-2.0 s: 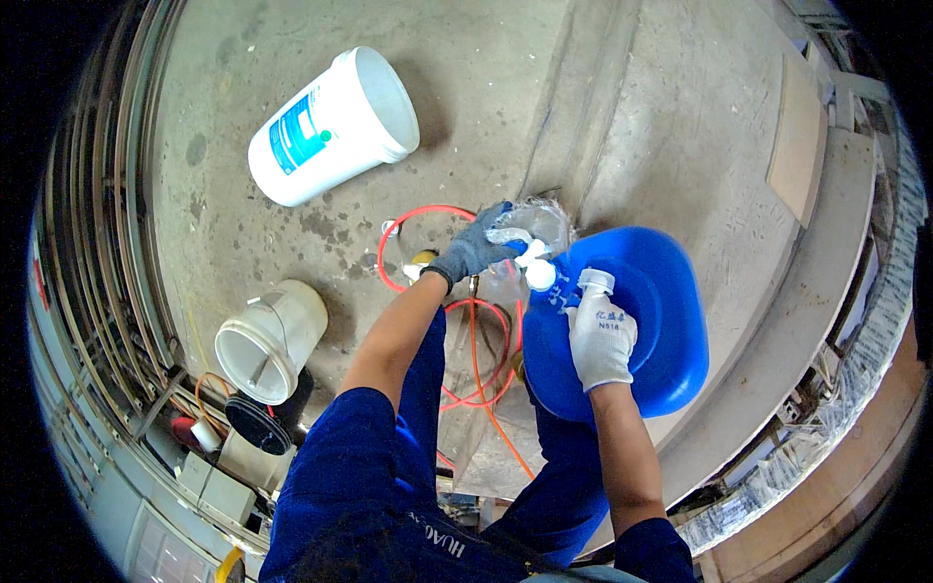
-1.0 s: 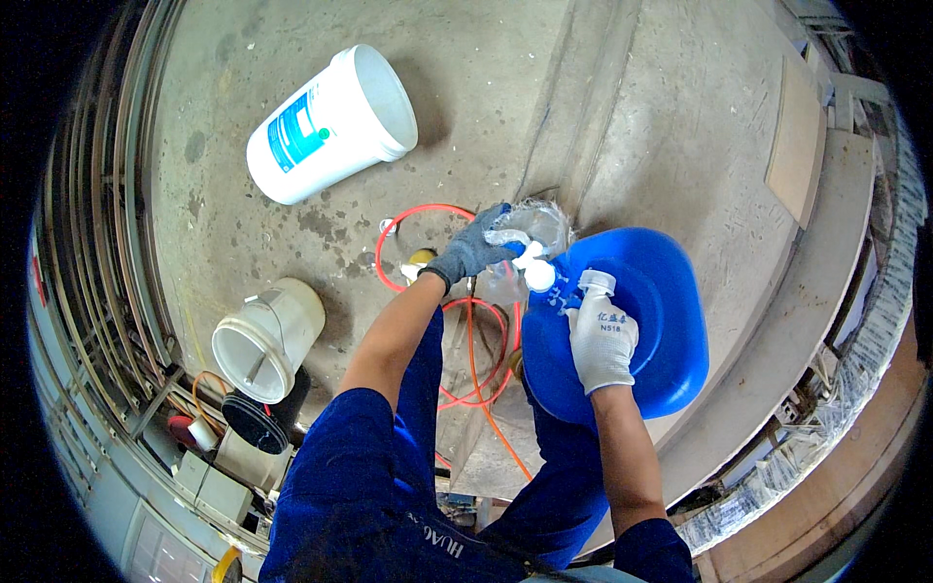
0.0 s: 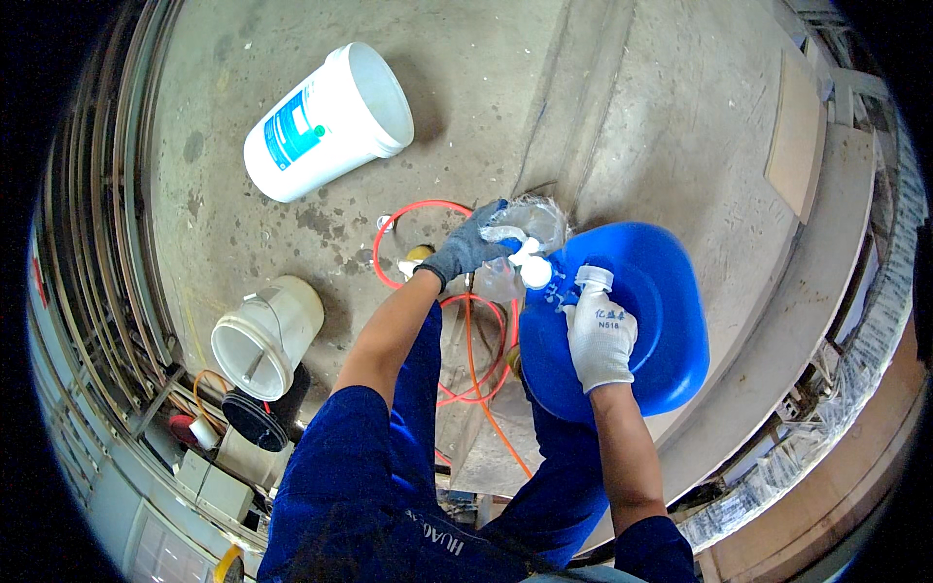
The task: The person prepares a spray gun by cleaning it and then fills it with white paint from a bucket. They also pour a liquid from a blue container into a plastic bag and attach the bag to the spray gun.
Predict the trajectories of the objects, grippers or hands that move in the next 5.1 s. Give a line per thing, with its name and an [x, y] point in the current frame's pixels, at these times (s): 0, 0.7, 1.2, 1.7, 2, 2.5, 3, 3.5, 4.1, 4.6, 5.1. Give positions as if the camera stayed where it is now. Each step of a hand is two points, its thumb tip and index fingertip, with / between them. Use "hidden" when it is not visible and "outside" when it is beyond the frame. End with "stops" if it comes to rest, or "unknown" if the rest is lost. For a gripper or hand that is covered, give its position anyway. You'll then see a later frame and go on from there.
blue plastic jerrycan: [631, 308] [631, 307] [632, 307] [631, 307] [631, 307] [631, 309] [632, 308] [632, 308] [634, 309] [650, 324] [678, 354]
translucent white screw cap: [595, 275] [595, 276] [597, 276] [595, 277] [594, 276] [595, 277] [596, 277] [597, 276] [599, 277] [629, 309] [685, 359]
translucent paint-stained filter bag: [528, 235] [528, 236] [529, 237] [525, 237] [526, 235] [525, 237] [527, 237] [527, 237] [526, 239] [537, 256] [577, 295]
red-orange air hose: [382, 232] [382, 232] [382, 232] [382, 232] [382, 232] [382, 232] [382, 232] [382, 232] [382, 232] [382, 232] [413, 237]
right hand: [571, 308]/[592, 294] [572, 309]/[593, 296] [575, 309]/[594, 300] [574, 309]/[593, 303] [572, 308]/[591, 305] [572, 309]/[591, 304] [573, 309]/[594, 300] [575, 309]/[594, 300] [577, 311]/[598, 298] [603, 338]/[627, 316] [658, 382]/[682, 359]

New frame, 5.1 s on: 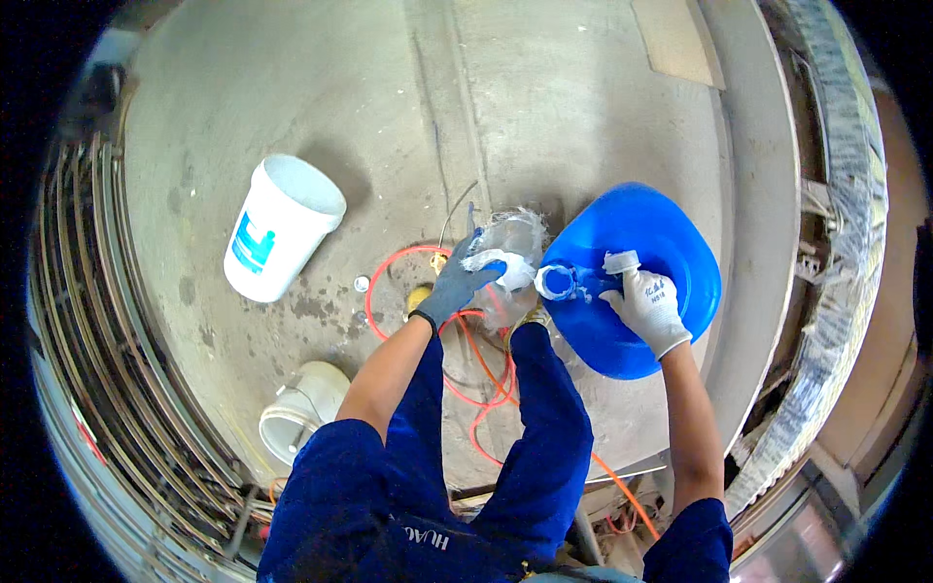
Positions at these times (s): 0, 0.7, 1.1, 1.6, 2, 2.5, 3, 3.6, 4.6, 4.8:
blue plastic jerrycan: [627, 262] [696, 317] [710, 326] [737, 320] stops
translucent white screw cap: [621, 261] [693, 319] [697, 318] [672, 331] [652, 314] [654, 314] [682, 319] [711, 323] outside outside
translucent paint-stained filter bag: [510, 259] [539, 293] [536, 294] [538, 301] [534, 310] [547, 312] [539, 314] [533, 313] [575, 407] [608, 460]
spray gun with metal cup: hidden [488, 331] [486, 339] hidden hidden hidden [487, 355] [477, 352] [475, 458] [491, 502]
red-orange air hose: [373, 280] [389, 286] [388, 291] [387, 300] [382, 307] [385, 311] [380, 313] [382, 314] [340, 420] [382, 441]
left hand: [498, 268]/[483, 235] [522, 286]/[517, 260] [514, 286]/[512, 266] [515, 296]/[515, 280] [508, 307]/[507, 292] [517, 308]/[516, 294] [509, 312]/[507, 292] [502, 316]/[486, 280] [566, 415]/[575, 369] [601, 479]/[606, 440]
right hand: [609, 293]/[620, 262] [675, 339]/[686, 319] [678, 338]/[690, 320] [669, 352]/[675, 340] [657, 331]/[663, 326] [655, 327]/[658, 318] [707, 308]/[721, 294] [693, 285]/[711, 270] [566, 469]/[576, 460] [506, 473]/[514, 456]

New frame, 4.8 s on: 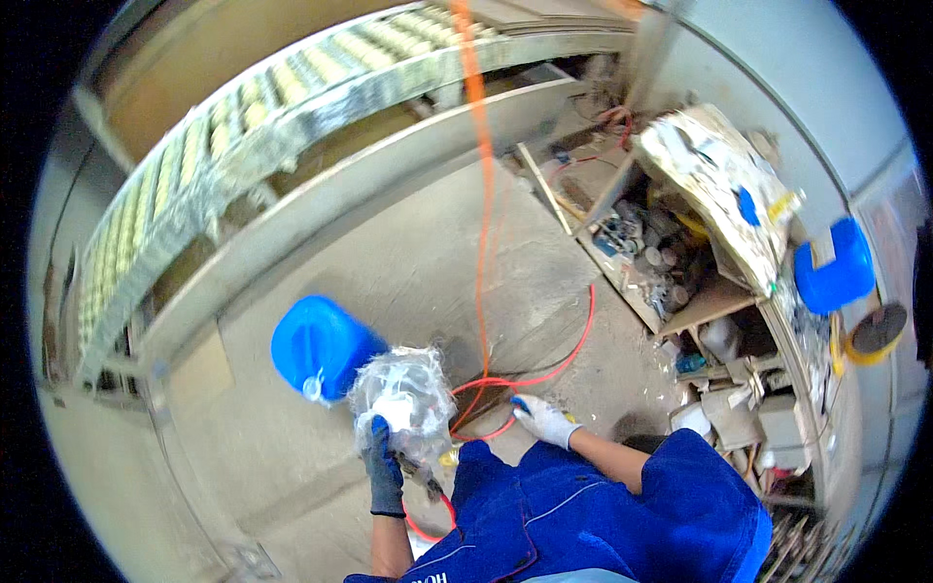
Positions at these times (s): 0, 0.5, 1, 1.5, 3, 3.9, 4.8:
translucent paint-stained filter bag: [402, 402] [508, 334] [685, 256] [810, 251] [815, 258] [828, 261] [843, 260]
spray gun with metal cup: [423, 469] [450, 412] [617, 299] [760, 271] [755, 271] [756, 271] [767, 262]
red-orange air hose: [448, 504] [423, 470] [514, 397] [674, 382] [677, 262] [681, 265] [690, 267]
left hand: [377, 429]/[379, 417] [464, 315]/[490, 315] [663, 235]/[679, 247] [798, 223]/[797, 231] [807, 222]/[811, 221] [804, 240]/[816, 242] [839, 240]/[843, 239]
right hand: [516, 414]/[516, 402] [463, 424]/[476, 406] [584, 310]/[633, 302] [736, 270]/[762, 270] [740, 270]/[765, 274] [743, 270]/[754, 276] [749, 271]/[760, 273]

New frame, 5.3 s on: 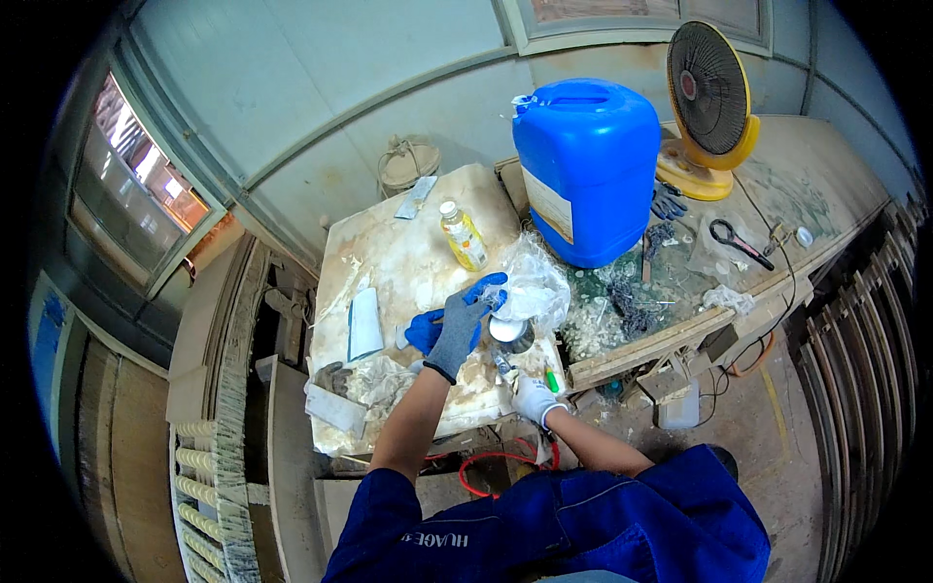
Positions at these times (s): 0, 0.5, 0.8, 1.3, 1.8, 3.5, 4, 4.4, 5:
translucent paint-stained filter bag: [531, 287] [526, 277] [524, 271] [521, 265] [518, 263] stops
spray gun with metal cup: [507, 357] [505, 354] [506, 353] [508, 352] [507, 352] [510, 352] [511, 352] [512, 352] [529, 342]
red-orange air hose: [483, 455] [481, 456] [480, 457] [476, 457] [476, 456] [476, 458] [476, 457] [477, 458] [504, 467]
left hand: [496, 296]/[498, 279] [494, 291]/[494, 274] [491, 287]/[491, 271] [486, 281]/[486, 263] [483, 280]/[480, 262] [490, 282]/[487, 260] [486, 282]/[486, 261] [486, 282]/[485, 261] [498, 275]/[499, 256]

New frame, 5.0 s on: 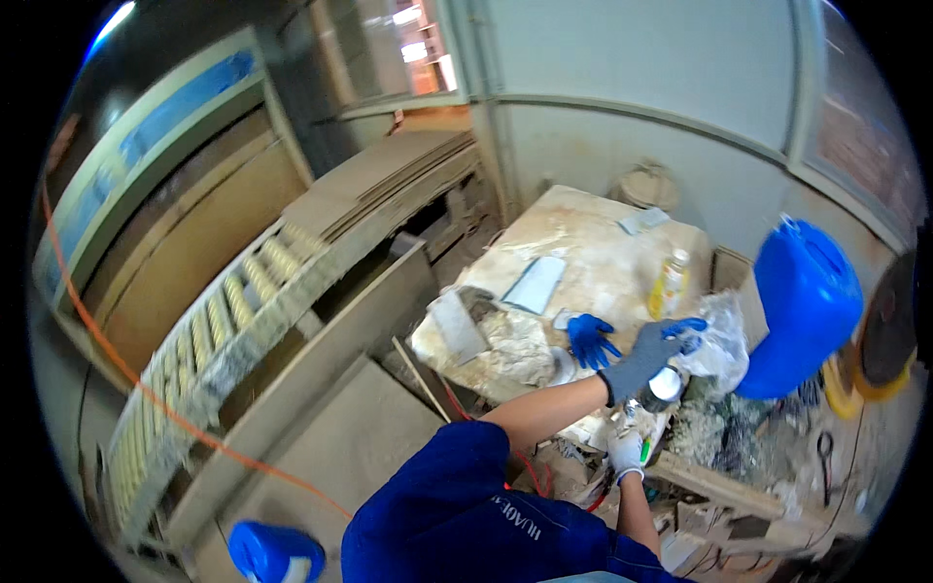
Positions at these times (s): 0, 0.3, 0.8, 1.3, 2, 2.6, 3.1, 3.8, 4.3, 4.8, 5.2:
translucent paint-stained filter bag: [717, 341] [708, 333] [711, 338] [712, 340] [711, 339] [707, 333] [707, 337] [682, 352] [670, 352] [661, 349] [654, 339]
red-orange air hose: [536, 481] [527, 478] [525, 477] [527, 477] [527, 477] [589, 506] [504, 477] stops
left hand: [694, 340]/[702, 327] [687, 333]/[695, 320] [691, 338]/[698, 322] [691, 336]/[700, 326] [693, 336]/[702, 324] [686, 336]/[693, 321] [678, 334]/[685, 321] [648, 348]/[654, 333] [641, 351]/[645, 338] [628, 359]/[636, 344] [628, 345]/[632, 334]

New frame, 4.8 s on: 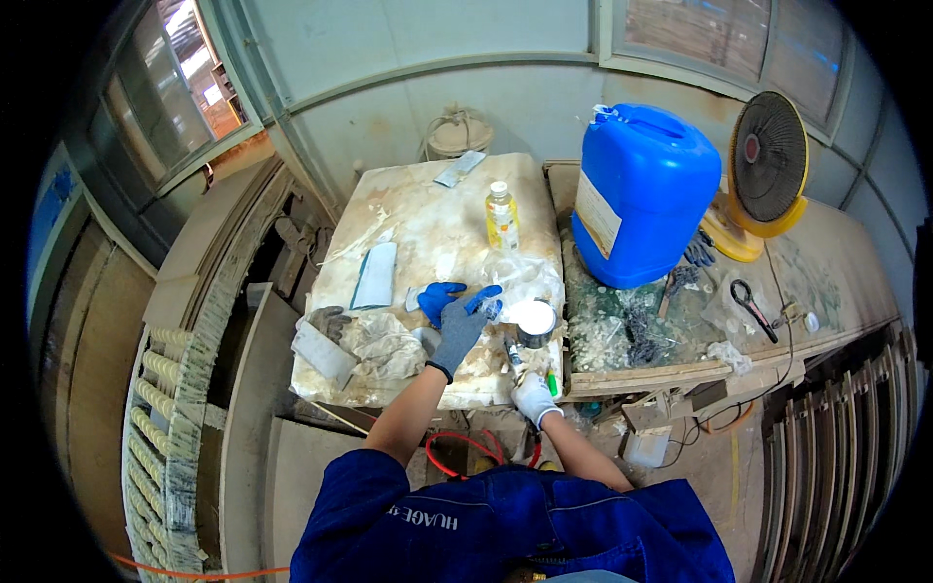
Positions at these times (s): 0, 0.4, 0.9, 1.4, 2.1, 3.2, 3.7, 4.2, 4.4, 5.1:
translucent paint-stained filter bag: [520, 284] [508, 278] [524, 279] [535, 269] [498, 273] [519, 271] [526, 269] [522, 290] stops
red-orange air hose: [442, 465] [442, 465] [445, 468] [444, 467] [452, 433] stops
left hand: [491, 308]/[493, 291] [484, 296]/[484, 284] [495, 303]/[497, 288] [502, 298]/[504, 281] [466, 297]/[470, 287] [484, 289]/[484, 274] [490, 296]/[493, 282] [489, 318]/[486, 303] [495, 318]/[491, 301] [492, 318]/[497, 305]

